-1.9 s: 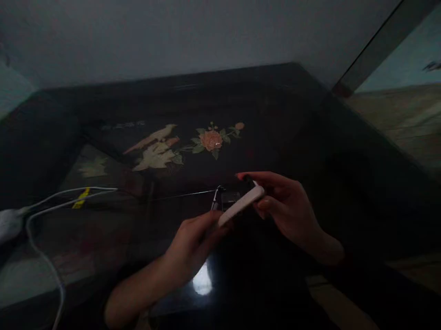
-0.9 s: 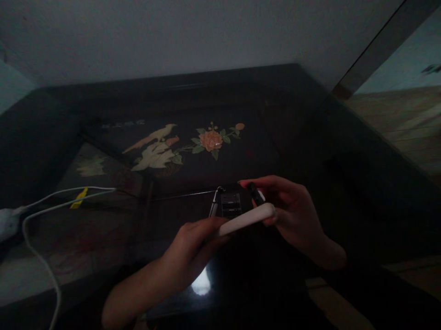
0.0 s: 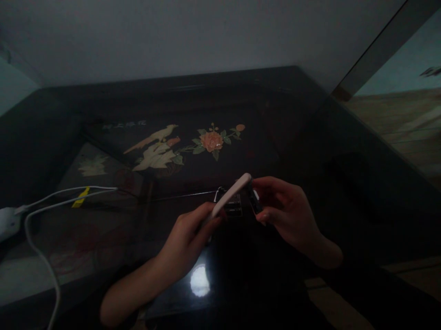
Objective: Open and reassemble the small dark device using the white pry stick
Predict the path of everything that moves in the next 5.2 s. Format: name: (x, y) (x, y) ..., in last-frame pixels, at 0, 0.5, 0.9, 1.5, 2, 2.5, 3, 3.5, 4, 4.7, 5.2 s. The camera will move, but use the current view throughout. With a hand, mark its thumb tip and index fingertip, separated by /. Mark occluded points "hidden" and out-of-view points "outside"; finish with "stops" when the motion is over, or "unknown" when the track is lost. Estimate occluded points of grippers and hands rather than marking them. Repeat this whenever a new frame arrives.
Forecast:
white pry stick: (226, 198) (237, 219) (229, 204) (230, 203) (227, 198) (231, 203) (234, 209) (238, 217) (238, 217) (228, 197) (230, 201)
dark razor cartridge: (255, 201) (255, 193) (257, 200) (255, 199) (255, 199) (257, 196) (248, 185) (253, 191) (253, 191) (253, 198) (255, 198)
left hand: (219, 217)/(225, 221) (225, 233)/(234, 236) (221, 220)/(227, 223) (221, 223)/(227, 226) (219, 220)/(225, 221) (223, 224)/(229, 227) (226, 228)/(231, 232) (227, 235)/(234, 235) (225, 233)/(232, 234) (220, 219)/(225, 222) (222, 222)/(227, 226)
right hand: (248, 219)/(245, 189) (252, 214)/(243, 181) (249, 214)/(243, 186) (248, 213)/(242, 184) (254, 214)/(245, 185) (258, 206)/(241, 183) (253, 204)/(241, 182) (256, 209)/(242, 182) stops

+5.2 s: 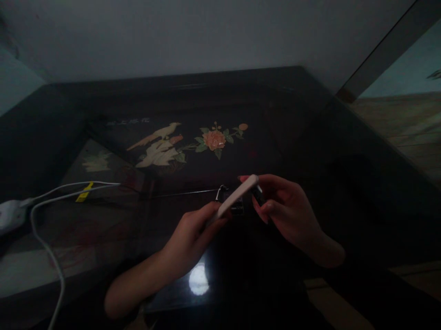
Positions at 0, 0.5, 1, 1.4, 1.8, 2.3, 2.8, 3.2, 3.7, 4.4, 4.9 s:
white pry stick: (232, 199) (239, 213) (241, 216) (236, 207) (232, 200) (236, 206) (239, 212) (237, 209) (237, 207) (240, 213) (239, 211)
dark razor cartridge: (258, 195) (256, 188) (257, 190) (260, 198) (259, 195) (263, 201) (256, 188) (262, 200) (262, 200) (255, 188) (258, 184)
left hand: (224, 219)/(229, 223) (227, 225)/(232, 230) (227, 229)/(233, 232) (225, 226)/(232, 229) (224, 220)/(229, 223) (225, 224)/(231, 227) (227, 228)/(234, 231) (225, 225)/(232, 228) (226, 226)/(233, 226) (226, 229)/(233, 232) (228, 231)/(234, 233)
right hand: (257, 207)/(244, 182) (259, 207)/(245, 179) (260, 209)/(245, 179) (258, 210)/(244, 177) (253, 209)/(244, 176) (261, 216)/(245, 180) (261, 214)/(246, 178) (259, 213)/(244, 179) (264, 216)/(245, 180) (258, 211)/(244, 178) (257, 206)/(247, 175)

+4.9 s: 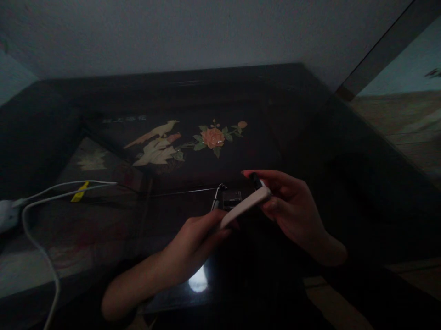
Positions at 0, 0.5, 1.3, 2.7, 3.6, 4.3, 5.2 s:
white pry stick: (239, 210) (199, 176) (201, 203) (211, 180) stops
dark razor cartridge: (258, 182) (261, 180) (254, 184) (228, 210) (220, 207) (227, 200) (231, 195)
left hand: (228, 230)/(234, 233) (203, 186)/(206, 197) (210, 202)/(201, 207) (219, 224)/(227, 217) (219, 212)/(215, 208) (218, 208)/(212, 184) (217, 209)/(223, 208)
right hand: (258, 204)/(247, 173) (266, 190)/(249, 170) (251, 193)/(241, 177) (218, 226)/(219, 212) (223, 226)/(219, 203) (234, 202)/(231, 198) (238, 198)/(234, 194)

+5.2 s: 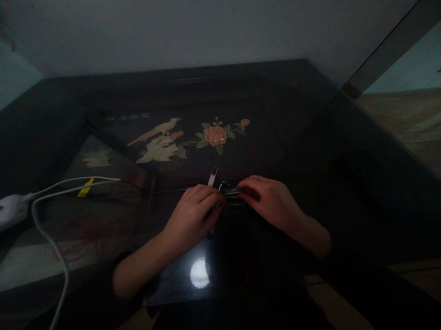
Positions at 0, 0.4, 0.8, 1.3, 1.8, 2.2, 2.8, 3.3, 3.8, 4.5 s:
left hand: (220, 206)/(226, 205) (220, 205)/(226, 204) (229, 209)/(232, 196) (229, 208)/(231, 198) (228, 208)/(231, 199) (228, 209)/(231, 199) (228, 208)/(231, 201) (228, 205)/(229, 200) (230, 205)/(231, 200) (233, 201)/(231, 203)
right hand: (240, 196)/(236, 192) (243, 207)/(238, 187) (242, 210)/(240, 192) stops

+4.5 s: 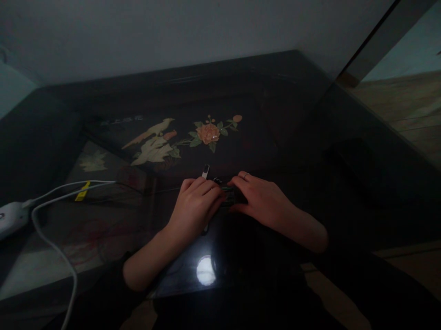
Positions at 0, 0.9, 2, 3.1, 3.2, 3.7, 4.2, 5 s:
dark razor cartridge: (228, 197) (226, 199) (220, 226) (223, 212) (224, 217) (223, 242) (221, 238) (211, 223)
left hand: (224, 196)/(223, 198) (211, 195)/(213, 199) (214, 223)/(218, 222) (211, 233)/(223, 205) (214, 240)/(228, 210) (214, 276)/(236, 222) (217, 273)/(233, 220) (219, 250)/(217, 207)
right hand: (234, 205)/(232, 189) (242, 200)/(235, 182) (220, 245)/(214, 217) (231, 205)/(214, 225) (232, 206)/(213, 228) (232, 217)/(218, 260) (229, 216)/(216, 254) (219, 216)/(219, 227)

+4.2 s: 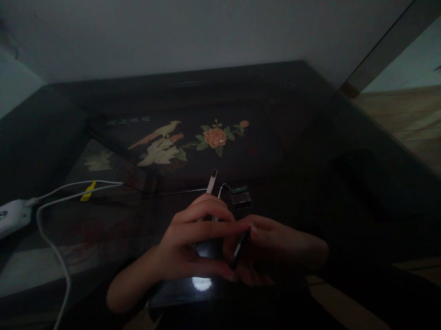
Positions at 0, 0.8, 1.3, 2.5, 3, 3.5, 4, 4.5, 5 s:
dark razor cartridge: (240, 248) (228, 231) (225, 222) (218, 198) (217, 194) (219, 200) (218, 212) (212, 204) (213, 209)
silver and black razor handle: (220, 192) (220, 192) (220, 192) (216, 220) (223, 220) (231, 209) (245, 186) (243, 196) (239, 206)
left hand: (239, 286)/(255, 230) (239, 260)/(235, 216) (234, 231)/(235, 208) (224, 205)/(226, 192) (223, 199)/(226, 191) (224, 208)/(228, 194) (226, 230)/(223, 196) (221, 220)/(213, 189) (222, 228)/(213, 191)
right hand: (249, 226)/(233, 264) (239, 226)/(233, 235) (223, 221)/(233, 226) (230, 222)/(220, 209) (229, 224)/(219, 215) (234, 218)/(225, 209) (235, 210)/(234, 183) (240, 205)/(233, 198) (239, 212)/(229, 208)

